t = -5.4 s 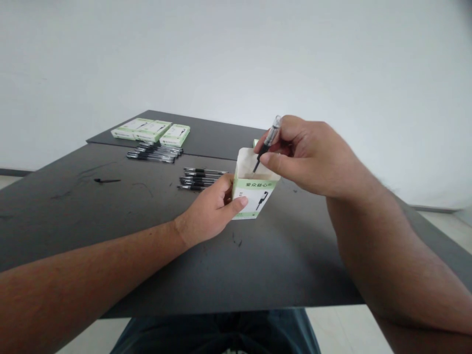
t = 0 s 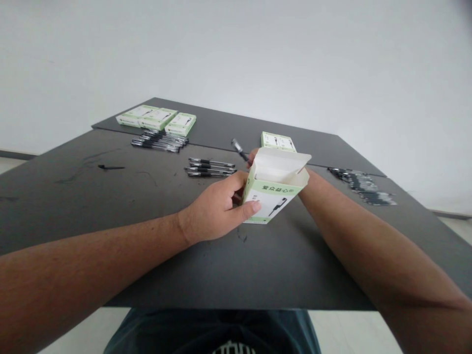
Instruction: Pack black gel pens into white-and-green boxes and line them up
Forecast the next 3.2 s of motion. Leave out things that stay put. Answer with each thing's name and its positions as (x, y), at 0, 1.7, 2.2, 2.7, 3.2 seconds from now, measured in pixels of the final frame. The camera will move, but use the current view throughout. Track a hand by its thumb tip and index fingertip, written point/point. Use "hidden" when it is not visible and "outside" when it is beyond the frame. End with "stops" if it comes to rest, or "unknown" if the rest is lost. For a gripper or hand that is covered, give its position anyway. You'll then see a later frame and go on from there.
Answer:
black gel pen: (209, 175) (209, 175) (230, 158) (249, 142) hidden
right hand: (244, 159)/(246, 158) (263, 132)/(252, 156) unknown

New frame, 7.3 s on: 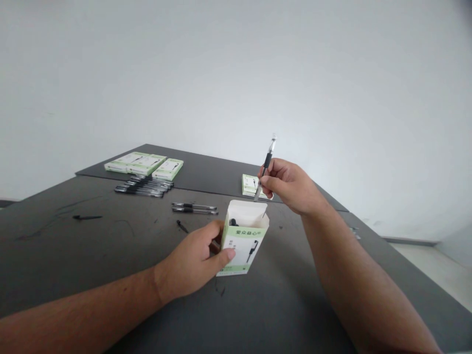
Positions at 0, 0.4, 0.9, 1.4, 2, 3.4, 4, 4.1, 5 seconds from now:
white-and-green pen box: (243, 244) (236, 246) (233, 257) stops
black gel pen: (265, 169) (271, 167) (255, 178) (242, 196) (236, 202) (232, 201) (231, 202) (231, 202) (226, 205)
clear pen cap with black clip: (182, 227) (182, 227) (183, 229) (184, 230) (205, 204) (205, 214) (207, 212) (207, 209) (201, 209)
left hand: (235, 249)/(237, 234) (236, 241)/(236, 234) (199, 225)/(203, 226) (176, 225)/(177, 229) (203, 207)/(201, 206) (206, 212)/(205, 212) (209, 208)/(204, 207) (210, 206)/(203, 205) (208, 194)/(200, 199)
right hand: (257, 180)/(264, 180) (264, 174)/(270, 174) (248, 190)/(256, 188) (242, 209)/(245, 204) (241, 208)/(239, 205) (240, 203)/(235, 202) (239, 204)/(234, 203) (238, 204)/(234, 203) (230, 212)/(230, 209)

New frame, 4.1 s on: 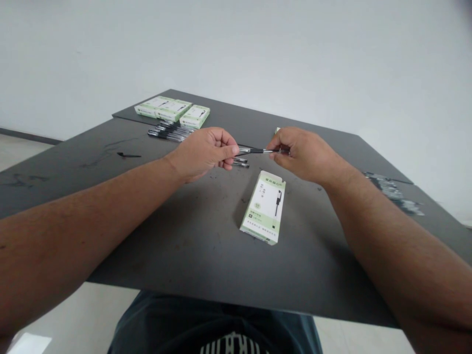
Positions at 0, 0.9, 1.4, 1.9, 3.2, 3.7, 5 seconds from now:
black gel pen: (265, 151) (259, 155) stops
clear pen cap with black clip: (241, 151) (235, 150) (234, 148) (233, 148) (234, 144) (234, 148) (235, 144)
left hand: (241, 153)/(234, 151) (240, 138)/(230, 144) (235, 133)/(230, 140) (234, 137)/(229, 140) (231, 138)/(228, 142) (236, 141)/(227, 143) (239, 137)/(226, 140)
right hand: (274, 155)/(268, 154) (263, 163)/(262, 160) (258, 166)/(259, 163) stops

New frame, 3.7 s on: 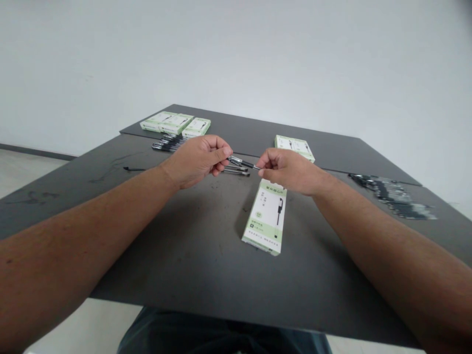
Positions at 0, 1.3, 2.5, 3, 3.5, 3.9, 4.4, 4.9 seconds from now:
clear pen cap with black clip: (233, 159) (234, 156) (231, 163) (241, 167) (243, 167) (244, 168) stops
left hand: (235, 151)/(227, 154) (238, 149)/(226, 151) (240, 153)/(227, 157) (242, 154)/(237, 161) (246, 155)/(238, 163) (252, 157)/(242, 166) (249, 163)/(247, 164) (250, 166)/(244, 168)
right hand: (258, 174)/(259, 173) (257, 174)/(260, 171) (256, 179)/(257, 174) (253, 179)/(249, 173) (256, 177)/(249, 171) (246, 173)/(248, 174) (247, 173)/(252, 173) (252, 176)/(247, 173)

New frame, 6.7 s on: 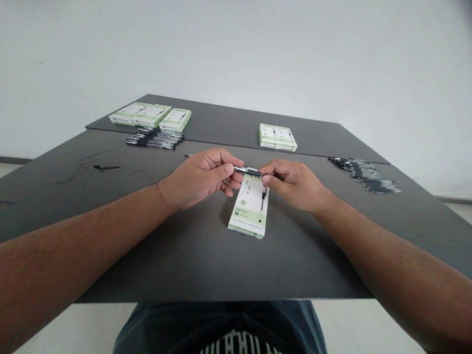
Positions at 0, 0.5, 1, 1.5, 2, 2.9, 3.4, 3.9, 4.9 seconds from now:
white-and-green pen box: (250, 206) (250, 206) (250, 206) (250, 206) (250, 206) (256, 189) (248, 178) (257, 179) (258, 178)
black gel pen: (261, 175) (260, 175) (260, 175) (261, 174) (259, 182) (266, 167) (267, 163) (269, 165) (274, 171)
clear pen cap with black clip: (242, 170) (240, 170) (240, 169) (239, 170) (243, 178) (254, 151) (255, 142) hidden hidden
left hand: (244, 169)/(240, 168) (239, 165)/(240, 168) (240, 166)/(241, 167) (240, 168)/(240, 168) (243, 173)/(242, 173) (243, 185)/(238, 164) (247, 172)/(239, 144) (250, 191)/(241, 130) (243, 191)/(249, 129)
right hand: (262, 178)/(256, 179) (261, 179)/(256, 181) (260, 179)/(256, 182) (260, 179)/(255, 181) (257, 186)/(254, 188) (261, 171)/(262, 177) (266, 169)/(262, 173) unknown

